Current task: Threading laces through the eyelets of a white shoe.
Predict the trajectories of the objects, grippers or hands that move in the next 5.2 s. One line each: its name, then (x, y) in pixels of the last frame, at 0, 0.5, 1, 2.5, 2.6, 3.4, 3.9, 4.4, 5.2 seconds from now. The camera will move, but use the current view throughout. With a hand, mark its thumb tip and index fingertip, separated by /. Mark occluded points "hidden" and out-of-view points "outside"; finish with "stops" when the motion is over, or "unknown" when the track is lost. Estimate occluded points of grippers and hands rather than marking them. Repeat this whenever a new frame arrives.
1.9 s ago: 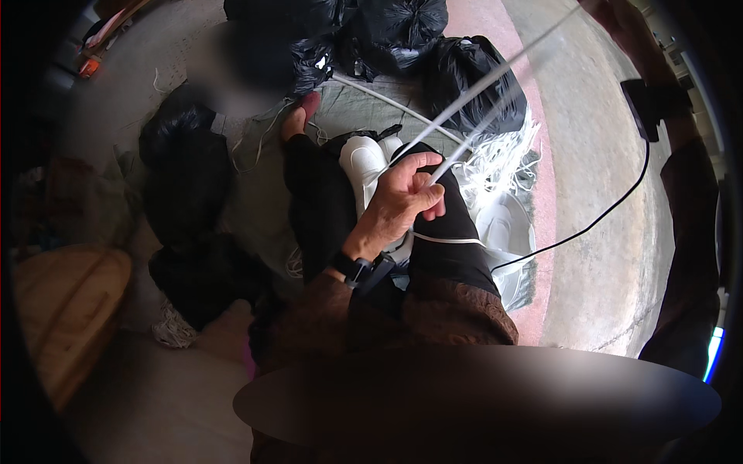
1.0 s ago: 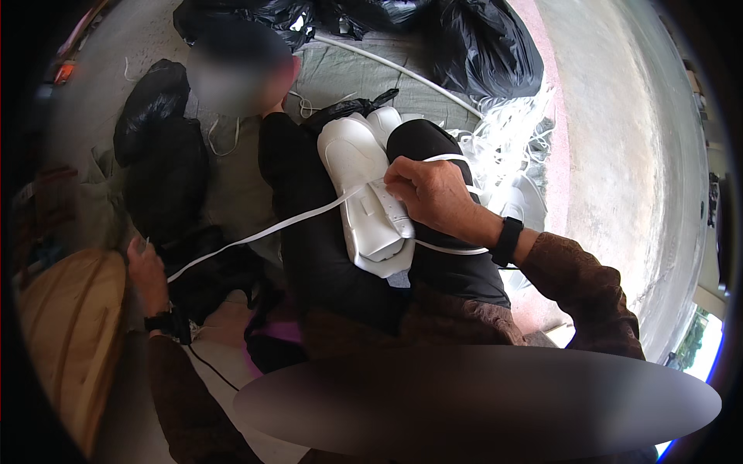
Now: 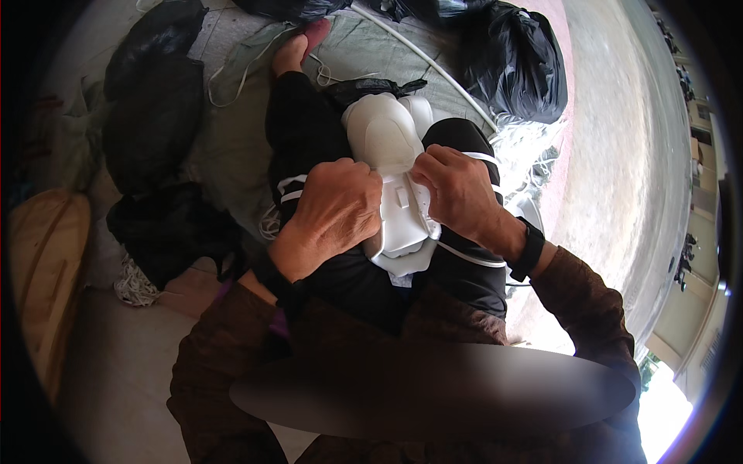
white flat shoelace: (392, 177) (420, 172) (442, 142) (392, 184) (396, 180) (389, 181) (394, 191) (400, 186) (412, 187)
white sneaker: (391, 186) (380, 175) hidden (382, 178) (382, 178) (387, 180) (391, 186) (386, 182) (404, 189)
left hand: (371, 191)/(366, 191) (347, 204)/(343, 191) (349, 185)/(345, 184) (146, 261)/(146, 264) (208, 225)/(196, 216) (381, 202)/(373, 186) (366, 194)/(353, 191) (385, 197)/(384, 182) (318, 196)/(307, 229)
right hand: (423, 181)/(423, 174) (381, 184)/(384, 166) (346, 171)/(351, 169) (617, 177)/(609, 185) (565, 151)/(555, 153) (404, 179)/(406, 164) (421, 206)/(434, 183) (399, 237)/(425, 209) (502, 178)/(510, 170)

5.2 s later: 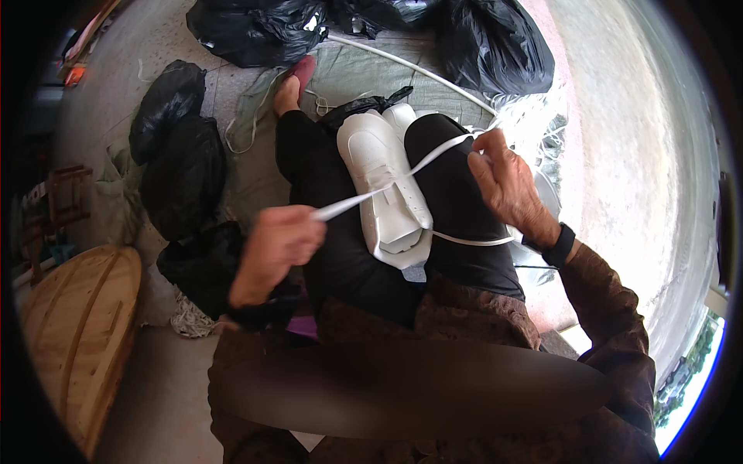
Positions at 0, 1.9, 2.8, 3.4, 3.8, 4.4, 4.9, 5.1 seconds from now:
white flat shoelace: (387, 186) (382, 193) (361, 188) (359, 179) (360, 182) (364, 197) (362, 206) (382, 192)
white sneaker: (383, 189) (380, 192) (370, 196) (369, 186) (371, 186) (373, 194) (371, 197) (377, 193)
left hand: (311, 212)/(309, 240) (365, 191)/(342, 171) (408, 258)/(415, 248) (377, 225)/(400, 228) (371, 233)/(399, 233) (272, 331)/(274, 337) (327, 231)/(320, 217) (373, 196)/(378, 182)
right hand: (475, 154)/(482, 144) (394, 195)/(395, 179) (417, 210)/(401, 204) (393, 191)/(396, 185) (392, 205)/(388, 202) (384, 192)/(384, 181) (391, 226)/(382, 201) (426, 250)/(429, 229)

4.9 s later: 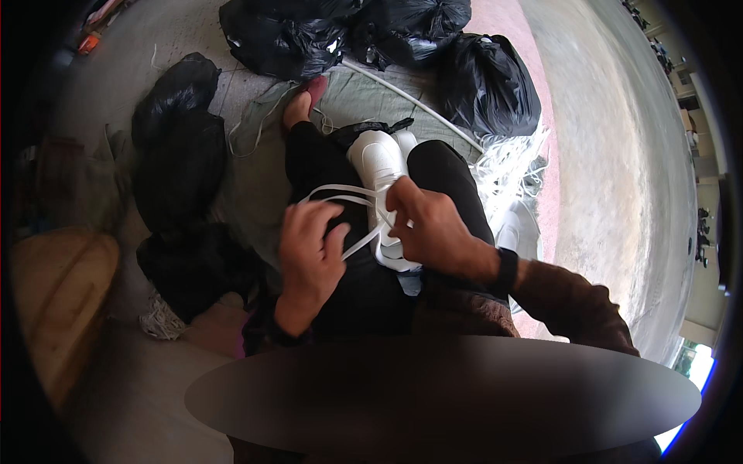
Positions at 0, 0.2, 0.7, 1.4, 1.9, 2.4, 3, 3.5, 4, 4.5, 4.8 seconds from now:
white flat shoelace: (374, 206) (391, 198) (398, 202) (387, 203) (390, 209) (350, 214) (383, 196) (387, 197) (387, 196) (377, 207) (381, 204)
white sneaker: (383, 200) (385, 199) (390, 198) (386, 198) (387, 196) (386, 198) (391, 191) (395, 190) (395, 195) stops
left hand: (340, 224)/(338, 209) (380, 202)/(387, 190) (378, 233)/(364, 221) (386, 230)/(387, 172) (380, 275)/(395, 220) (218, 221)/(210, 206) (375, 206)/(376, 207) (384, 206)/(377, 184) (388, 204)/(373, 188) (382, 240)/(378, 225) (345, 244)/(339, 227)
right hand: (396, 229)/(394, 203) (427, 253)/(433, 230) (467, 194)/(464, 180) (407, 229)/(405, 209) (406, 249)/(411, 240) (405, 222)/(395, 231) (390, 231)/(388, 240) (395, 230)/(392, 242) (413, 193)/(413, 190) (399, 211)/(406, 196) (491, 133)/(497, 131)

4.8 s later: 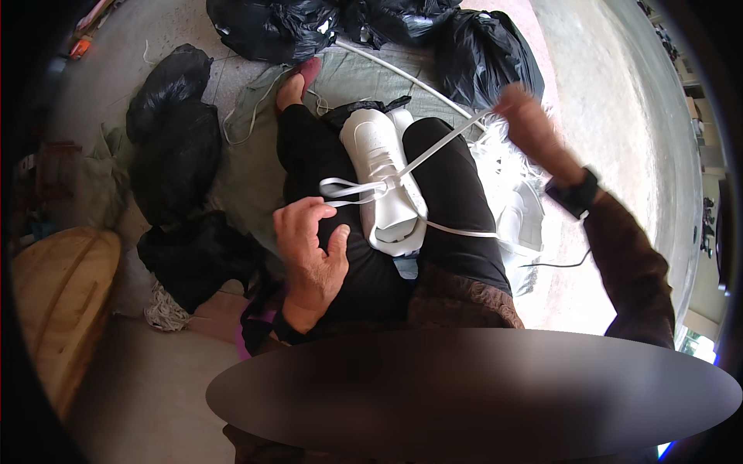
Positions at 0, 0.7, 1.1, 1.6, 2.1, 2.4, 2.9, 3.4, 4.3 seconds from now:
left hand: (340, 228)/(332, 211) (336, 227)/(324, 206) (373, 200)/(381, 181) (375, 205)/(377, 180) (377, 220)/(374, 202) (173, 222)/(176, 245) (281, 202)/(290, 195) (359, 198)/(349, 195) (361, 204)/(350, 177)
right hand: (495, 111)/(502, 109) (462, 141)/(467, 137) (436, 200)/(444, 193) (406, 190)/(417, 184) (432, 192)/(429, 185) (427, 189)/(433, 176) (430, 200)/(411, 176) (419, 199)/(404, 178) (417, 190)/(411, 180)

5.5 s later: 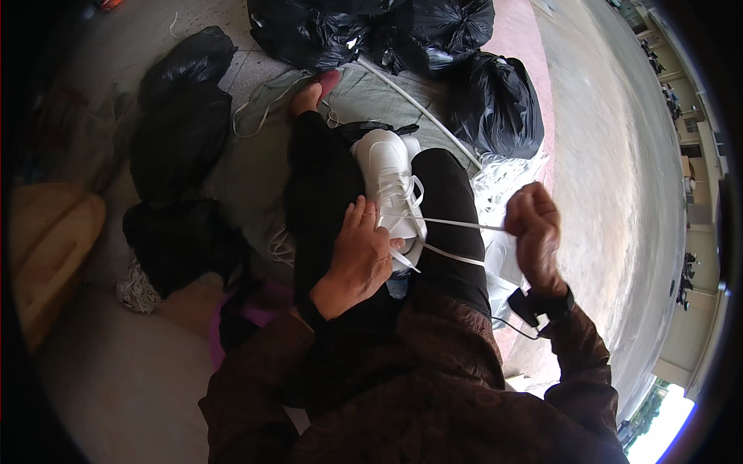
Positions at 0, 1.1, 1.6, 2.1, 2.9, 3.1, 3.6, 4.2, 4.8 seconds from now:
white flat shoelace: (401, 206) (398, 212) (399, 213) (401, 210) (399, 207) (401, 203) (382, 209) (394, 203) (392, 198)
left hand: (394, 239)/(379, 235) (406, 253)/(402, 254) (415, 260)/(403, 265) (388, 239)/(384, 263) (319, 201)/(307, 197) (329, 187)/(318, 210) (165, 204)/(170, 205) (379, 217)/(371, 207) (365, 224)/(378, 202)
right hand: (523, 189)/(520, 202) (413, 213)/(416, 196) (422, 198)/(431, 197) (415, 192)/(425, 190) (496, 176)/(499, 176) (436, 212)/(440, 210) (419, 221)/(408, 209) (419, 213)/(425, 211) (411, 223)/(411, 215)

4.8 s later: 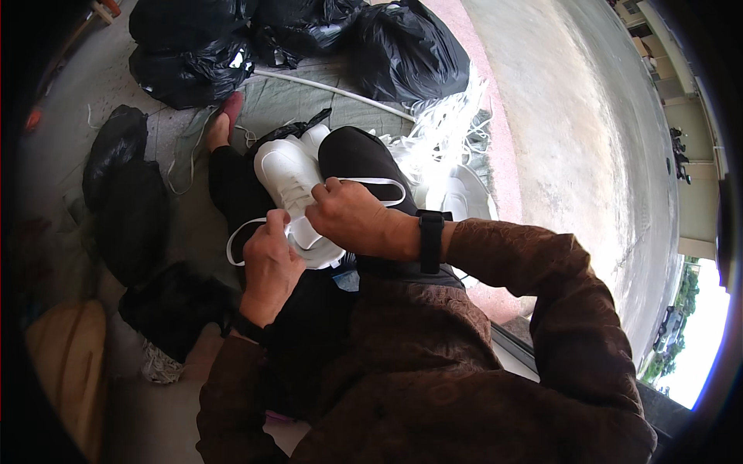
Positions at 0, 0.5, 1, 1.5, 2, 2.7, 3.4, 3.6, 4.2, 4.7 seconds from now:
white flat shoelace: (300, 206) (298, 213) (272, 234) (294, 225) (305, 215) (320, 226) (317, 233) (305, 220) (287, 225) (301, 227)
left hand: (288, 242)/(285, 218) (291, 247)/(265, 220) (339, 306)/(337, 311) (175, 280)/(191, 311) (311, 250)/(301, 225) (367, 278)/(354, 279) (348, 286)/(339, 286) (346, 260)/(325, 239) (166, 318)/(186, 330) (160, 251)/(167, 252)
right hand: (330, 221)/(326, 213) (311, 242)/(312, 232) (264, 380)/(259, 377) (357, 189)/(368, 185) (318, 198)/(323, 194) (329, 207)/(328, 201) (329, 216)/(324, 206) (303, 179)/(284, 170) (362, 181)/(371, 178) (341, 209)/(339, 206)

